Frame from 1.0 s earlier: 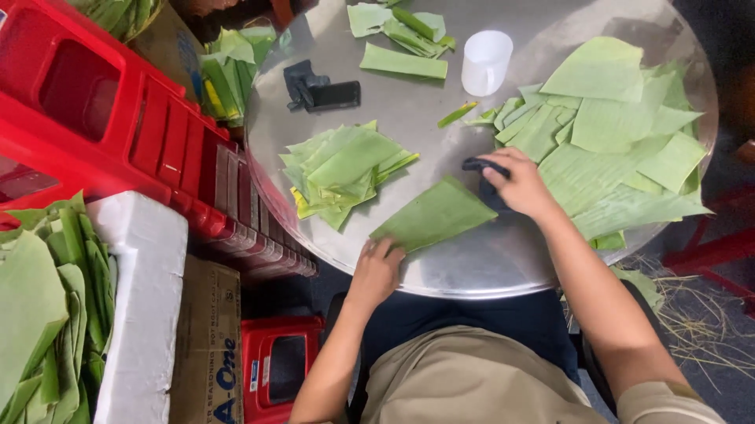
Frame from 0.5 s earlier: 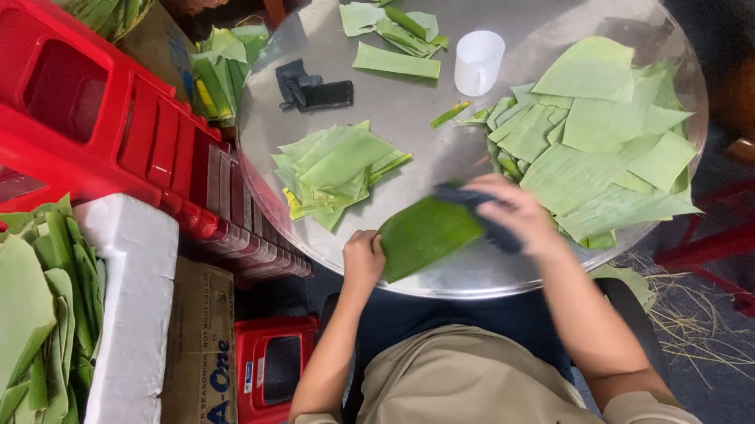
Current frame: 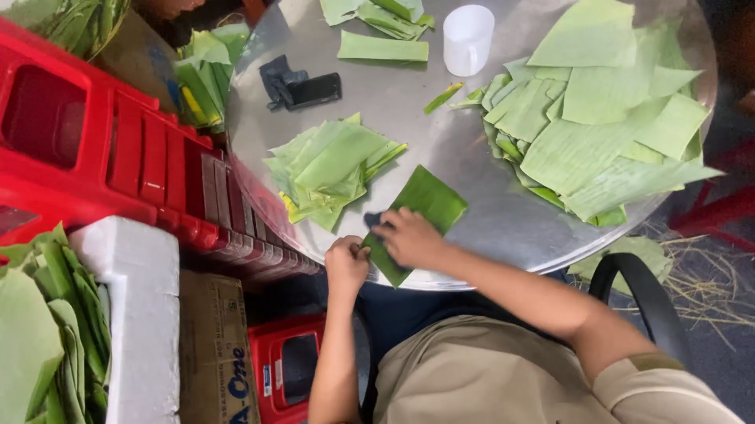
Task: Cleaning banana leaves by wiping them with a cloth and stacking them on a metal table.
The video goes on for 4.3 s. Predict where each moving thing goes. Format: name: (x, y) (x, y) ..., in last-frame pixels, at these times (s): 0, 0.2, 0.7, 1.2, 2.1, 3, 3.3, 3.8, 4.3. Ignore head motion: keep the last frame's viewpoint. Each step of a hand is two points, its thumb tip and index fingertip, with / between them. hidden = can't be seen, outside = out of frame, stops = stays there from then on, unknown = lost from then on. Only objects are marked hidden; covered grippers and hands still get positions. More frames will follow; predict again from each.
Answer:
dark wiping cloth: (377, 223) (427, 163) (410, 184) (486, 216) (489, 248) (446, 234) (447, 218) (406, 227) (433, 213)
glossy green banana leaf piece: (419, 221) (408, 229) (408, 228) (354, 173) (334, 167) stops
pale green banana leaf piece: (567, 154) (567, 154) (567, 154) (567, 154) (579, 154) (454, 224) stops
left hand: (363, 249)/(362, 247) (365, 247)/(361, 248) (358, 248)/(360, 247) (295, 189)/(301, 189) (535, 175)/(534, 180) (440, 258)/(437, 217) (456, 272)/(443, 231) (412, 270)/(383, 223) (416, 269)/(378, 213)
right hand: (386, 241)/(378, 228) (421, 187)/(418, 173) (410, 213)/(409, 203) (483, 225)/(479, 208) (483, 246)/(475, 231) (446, 223)/(441, 205) (447, 201)/(446, 187) (405, 241)/(391, 225) (435, 236)/(416, 216)

